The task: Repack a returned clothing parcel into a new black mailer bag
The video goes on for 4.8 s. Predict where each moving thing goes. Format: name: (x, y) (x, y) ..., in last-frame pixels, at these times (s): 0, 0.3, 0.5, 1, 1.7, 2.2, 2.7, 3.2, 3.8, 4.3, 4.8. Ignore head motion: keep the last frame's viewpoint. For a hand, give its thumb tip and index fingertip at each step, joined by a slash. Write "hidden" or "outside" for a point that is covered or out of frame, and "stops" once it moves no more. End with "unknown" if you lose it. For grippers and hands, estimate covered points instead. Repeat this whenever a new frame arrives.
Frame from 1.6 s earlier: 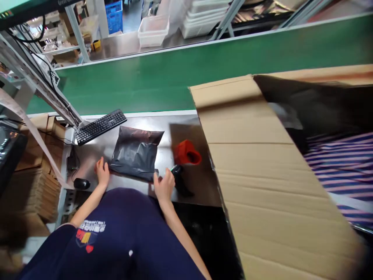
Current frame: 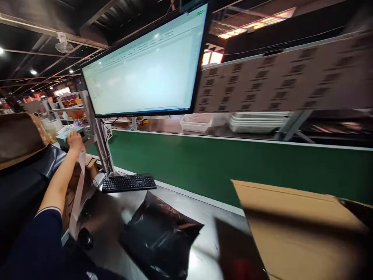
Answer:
black mailer bag: (160, 237) (160, 237) (160, 237) (160, 237) (160, 237) (161, 232) (159, 230) (159, 231) (159, 231) outside hidden
white shipping label: hidden hidden hidden (149, 208) (157, 222) (204, 258) (155, 223) (159, 227) (154, 221) (141, 278) hidden
left hand: (79, 136)/(79, 135) (80, 134)/(79, 134) (81, 133)/(80, 134) (143, 209)/(142, 211) (147, 237)/(155, 238) (160, 225)/(165, 214) (153, 218)/(149, 221) (159, 224)/(162, 215) (144, 217)/(132, 209) (126, 267)/(131, 262) unknown

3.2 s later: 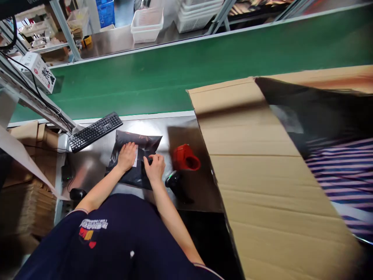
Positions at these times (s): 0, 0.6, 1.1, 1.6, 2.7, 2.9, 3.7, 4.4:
black mailer bag: (135, 159) (135, 158) (136, 199) outside hidden hidden hidden hidden
white shipping label: (134, 156) (129, 153) (132, 196) hidden hidden hidden hidden hidden
pink and navy striped foil bag: (345, 185) (345, 185) (345, 185) (345, 185) outside outside (137, 160) (121, 149)
left hand: (134, 154)/(134, 145) (121, 155)/(110, 153) (120, 197)/(122, 189) outside (195, 175)/(187, 168) (170, 165)/(163, 159) (125, 153)/(125, 145) (128, 176)/(127, 160)

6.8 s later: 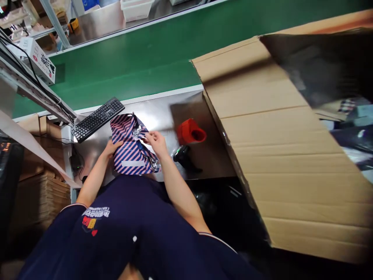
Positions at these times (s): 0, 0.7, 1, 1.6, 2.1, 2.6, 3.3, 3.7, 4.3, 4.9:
pink and navy striped foil bag: (132, 146) (132, 149) (132, 147) (118, 149) (114, 150) (105, 157) (107, 154) (115, 155) (120, 153) (122, 150)
left hand: (124, 142)/(122, 139) (121, 144)/(118, 137) (134, 161)/(136, 160) (116, 168)/(120, 169) (114, 171)/(119, 171) (111, 178)/(115, 179) (109, 174)/(116, 171) (98, 148)/(95, 143) (112, 142)/(112, 133) (113, 149)/(118, 148)
right hand: (144, 134)/(147, 136) (137, 148)/(137, 150) (139, 151)/(134, 150) (139, 159)/(134, 153) (128, 167)/(127, 165) (124, 170)/(121, 173) (127, 160)/(120, 159) (135, 158)/(125, 155) (120, 137)/(119, 138) (125, 143)/(125, 145)

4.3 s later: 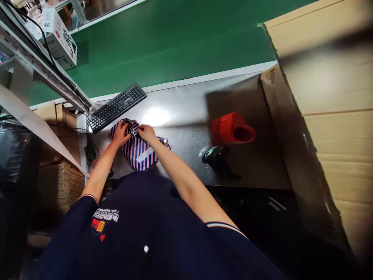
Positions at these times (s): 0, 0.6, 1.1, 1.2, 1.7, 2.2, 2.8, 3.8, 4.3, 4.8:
pink and navy striped foil bag: (137, 147) (141, 145) (139, 152) (137, 154) (138, 155) (139, 155) (136, 157) (153, 160) (141, 156) (147, 157)
left hand: (129, 135)/(129, 125) (131, 144)/(136, 143) (135, 156)/(134, 160) (134, 165)/(136, 169) (133, 172)/(139, 173) (133, 170)/(139, 169) (135, 166)/(136, 161) (139, 154)/(139, 157) (146, 165)/(157, 163) (142, 179)/(148, 185)
right hand: (138, 130)/(137, 131) (146, 138)/(145, 141) (149, 149)/(148, 147) (146, 155)/(142, 148) (150, 153)/(148, 153) (152, 155)/(150, 151) (141, 145)/(135, 144) (150, 152)/(148, 153) (160, 156)/(157, 159) (161, 152)/(158, 149)

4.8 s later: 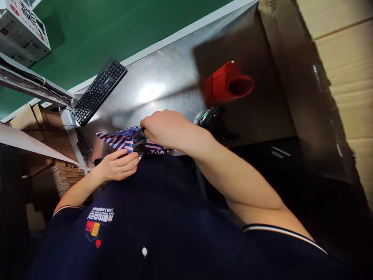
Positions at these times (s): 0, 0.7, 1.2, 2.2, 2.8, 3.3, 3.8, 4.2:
pink and navy striped foil bag: (133, 142) (127, 148) (133, 123) (132, 127) (129, 128) (108, 132) (116, 128) (128, 125)
left hand: (132, 164)/(140, 169) (120, 170)/(126, 172) (126, 131)/(120, 114) (130, 119)/(127, 116) (122, 119)/(121, 122) unknown
right hand: (145, 132)/(143, 129) (150, 149)/(145, 147) (147, 104)/(147, 92) (137, 123)/(132, 117) (138, 128)/(141, 123) (113, 167)/(104, 153) (119, 144)/(120, 133) (136, 131)/(137, 130)

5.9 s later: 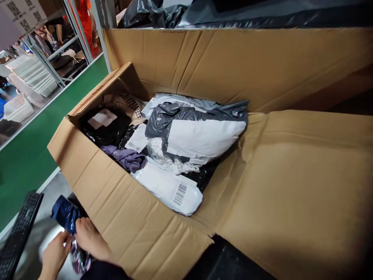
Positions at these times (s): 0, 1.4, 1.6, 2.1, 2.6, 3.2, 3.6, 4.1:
pink and navy striped foil bag: (71, 230) (50, 264) (46, 273) (52, 258) (49, 265) (40, 279) (47, 271) outside
left hand: (69, 236)/(70, 241) (50, 265)/(54, 265) (43, 271)/(47, 271) (25, 275)/(29, 278) outside outside outside outside

